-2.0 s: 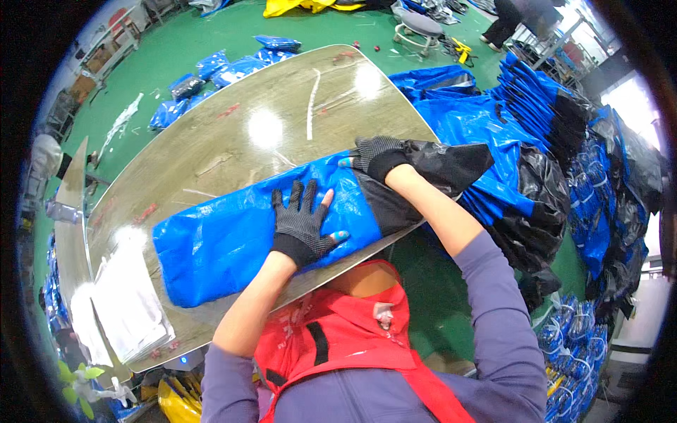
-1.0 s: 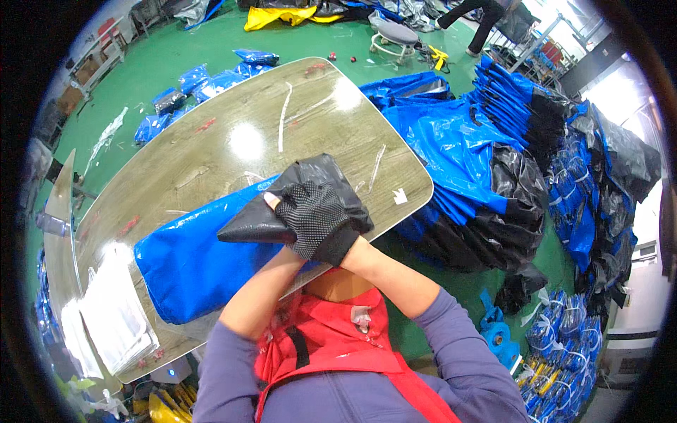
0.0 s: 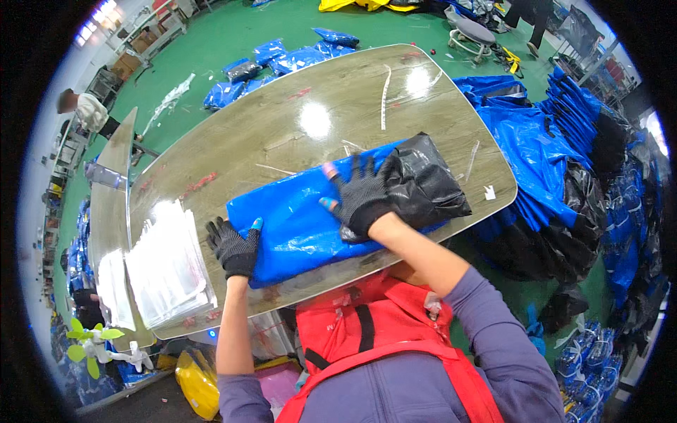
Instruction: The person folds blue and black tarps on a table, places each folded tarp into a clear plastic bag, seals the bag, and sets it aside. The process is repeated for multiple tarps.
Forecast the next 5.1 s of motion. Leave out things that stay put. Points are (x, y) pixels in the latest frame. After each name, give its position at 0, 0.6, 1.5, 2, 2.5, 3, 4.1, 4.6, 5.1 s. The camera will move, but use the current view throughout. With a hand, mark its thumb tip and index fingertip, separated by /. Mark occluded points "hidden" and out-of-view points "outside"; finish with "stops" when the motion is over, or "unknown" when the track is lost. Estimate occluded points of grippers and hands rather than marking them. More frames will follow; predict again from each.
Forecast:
blue and black tarp: (338, 211) (330, 211) (398, 190) (400, 200) (474, 178) (482, 239) (439, 250) (378, 285) (359, 303)
clear plastic bag: hidden (192, 271) (355, 264) (355, 264) (355, 264) (367, 262) (300, 234) (298, 233) (288, 230)
left hand: (254, 226)/(219, 216) (228, 221)/(239, 209) (405, 208)/(408, 175) (420, 169)/(425, 139) (440, 179)/(426, 169) (416, 178)/(410, 181) (351, 240)/(342, 229) (331, 243)/(329, 233) (320, 272)/(316, 268)
right hand: (331, 201)/(332, 166) (311, 202)/(307, 180) (375, 271)/(366, 250) (424, 216)/(428, 179) (497, 200)/(491, 194) (521, 251)/(517, 238) (479, 236)/(466, 221) (408, 265)/(402, 245) (435, 230)/(430, 220)

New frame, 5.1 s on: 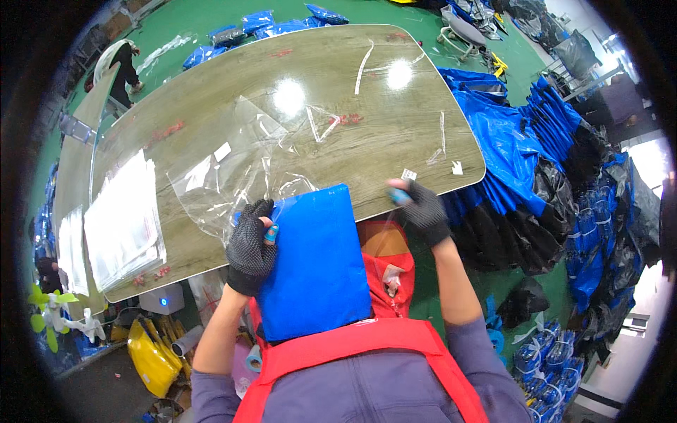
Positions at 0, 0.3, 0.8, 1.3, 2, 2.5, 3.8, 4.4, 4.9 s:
blue and black tarp: (313, 264) (312, 263) (309, 268) (312, 273) (327, 269) (326, 267) (320, 274) (318, 279) (317, 261)
clear plastic bag: (245, 174) (245, 167) (283, 147) (291, 164) (297, 167) (297, 167) (315, 192) (321, 179) (312, 197)
left hand: (274, 227)/(270, 221) (273, 234)/(265, 222) (263, 229)/(255, 210) (254, 247)/(252, 240) (255, 241)/(262, 232) (255, 236)/(252, 229) (301, 319)/(281, 281) (265, 241)/(264, 232) (301, 324)/(281, 289)
right hand: (398, 197)/(394, 188) (319, 181)/(319, 180) (339, 206)/(347, 205) (364, 246)/(364, 235) (359, 216)/(355, 206) (357, 215)/(352, 204) (362, 311)/(360, 278) (364, 259)/(362, 251) (367, 321)/(366, 272)

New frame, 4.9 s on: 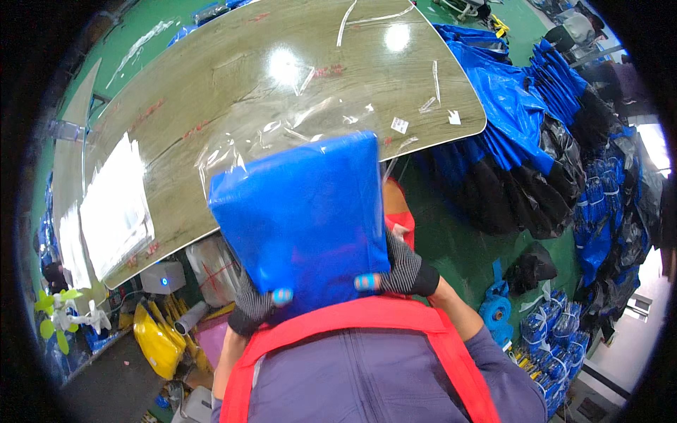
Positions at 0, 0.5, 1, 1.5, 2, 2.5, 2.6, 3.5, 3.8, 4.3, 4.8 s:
blue and black tarp: (305, 222) (330, 237) (314, 239) (306, 236) (308, 242) (303, 244) (307, 247) (294, 244) (301, 240) (304, 240) (300, 229)
clear plastic bag: (294, 153) (304, 157) (301, 177) (292, 190) (298, 193) (285, 188) (295, 204) (286, 216) (293, 219) (297, 221) (294, 213)
left hand: (291, 291)/(271, 254) (293, 244)/(282, 220) (274, 247)/(271, 220) (284, 272)/(265, 243) (268, 248)/(265, 221) (255, 255)/(266, 235) (253, 257)/(255, 236) (236, 246)/(244, 224) (247, 254)/(247, 230) (265, 246)/(260, 224) (263, 282)/(255, 237)
right hand: (358, 285)/(358, 232) (363, 228)/(359, 201) (349, 249)/(348, 210) (355, 272)/(352, 254) (343, 242)/(335, 204) (346, 223)/(339, 206) (347, 242)/(346, 214) (328, 216)/(323, 191) (335, 203)/(333, 194) (331, 203)/(330, 192) (350, 245)/(349, 202)

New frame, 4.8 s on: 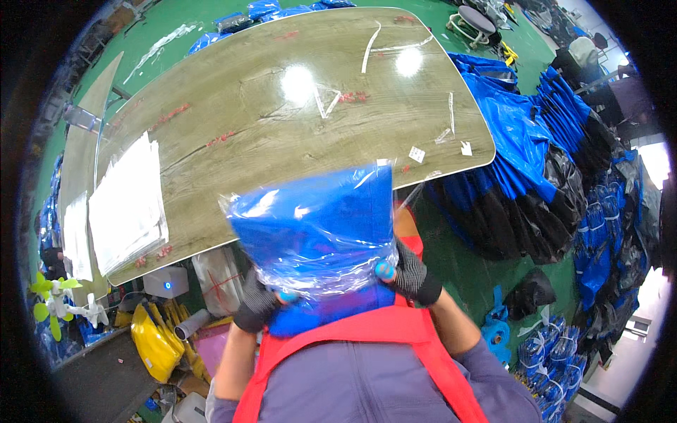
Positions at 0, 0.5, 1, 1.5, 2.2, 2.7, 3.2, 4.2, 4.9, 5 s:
blue and black tarp: (319, 245) (305, 237) (295, 257) (298, 261) (310, 245) (314, 241) (297, 244) (309, 203) (284, 199) (300, 227)
clear plastic bag: (315, 231) (305, 245) (297, 266) (300, 269) (310, 252) (313, 238) (295, 228) (306, 191) (280, 146) (296, 192)
left hand: (281, 294)/(273, 250) (204, 216)/(224, 190) (268, 234)/(256, 213) (278, 224)/(261, 193) (251, 222)/(252, 214) (236, 200)/(239, 198) (215, 147)/(221, 159) (201, 167)/(224, 154) (141, 86)/(163, 98) (193, 107)/(206, 117)
right hand: (368, 263)/(367, 224) (370, 167)/(362, 123) (325, 229)/(349, 160) (297, 220)/(301, 192) (360, 202)/(358, 193) (357, 163)/(359, 161) (337, 120)/(336, 121) (376, 129)/(359, 133) (427, 13)/(390, 29) (366, 62)/(355, 73)

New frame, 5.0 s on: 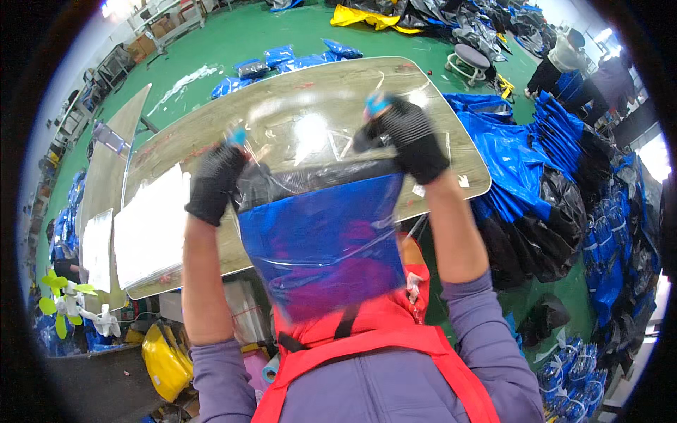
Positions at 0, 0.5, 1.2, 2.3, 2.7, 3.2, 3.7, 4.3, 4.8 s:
blue and black tarp: (323, 238) (336, 265) (332, 251) (330, 244) (331, 243) (343, 243) (323, 194) hidden hidden
clear plastic bag: (319, 211) (333, 248) (326, 230) (328, 232) (329, 229) (341, 238) (321, 187) hidden hidden
blue and black tarp: (524, 171) (524, 171) (524, 171) (524, 171) (524, 171) (524, 171) (531, 180) (376, 170) (329, 190)
left hand: (236, 143)/(244, 153) (285, 212)/(283, 219) (250, 180)/(262, 177) (264, 187)/(273, 181) (252, 177)/(264, 175) (254, 219)/(262, 199) (244, 169)/(257, 162) (225, 116)/(253, 121) (237, 174)/(236, 178)
right hand: (369, 113)/(362, 122) (360, 195)/(357, 203) (364, 138)/(371, 128) (334, 108)/(334, 100) (377, 150)/(367, 150) (381, 227)/(372, 198) (505, 195)/(507, 190) (390, 332)/(383, 331) (441, 156)/(444, 155)

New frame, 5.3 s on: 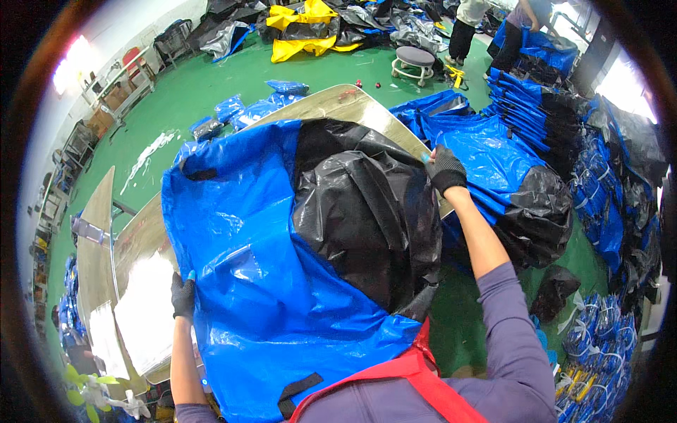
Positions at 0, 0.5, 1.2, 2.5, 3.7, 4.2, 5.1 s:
blue and black tarp: (291, 259) (290, 257) (281, 261) (278, 243) (293, 219) (289, 229) (309, 251)
left hand: (189, 273)/(181, 271) (194, 280)/(186, 272) (173, 285)/(157, 284) (184, 268)/(185, 271) (381, 245)/(373, 211) (372, 231)/(367, 207) (218, 256)/(211, 247)
right hand: (415, 159)/(429, 156) (399, 168)/(401, 167) (414, 188)/(420, 169) (345, 201)/(345, 184) (349, 94)/(352, 95) (358, 174)/(360, 160) (366, 189)/(346, 189)

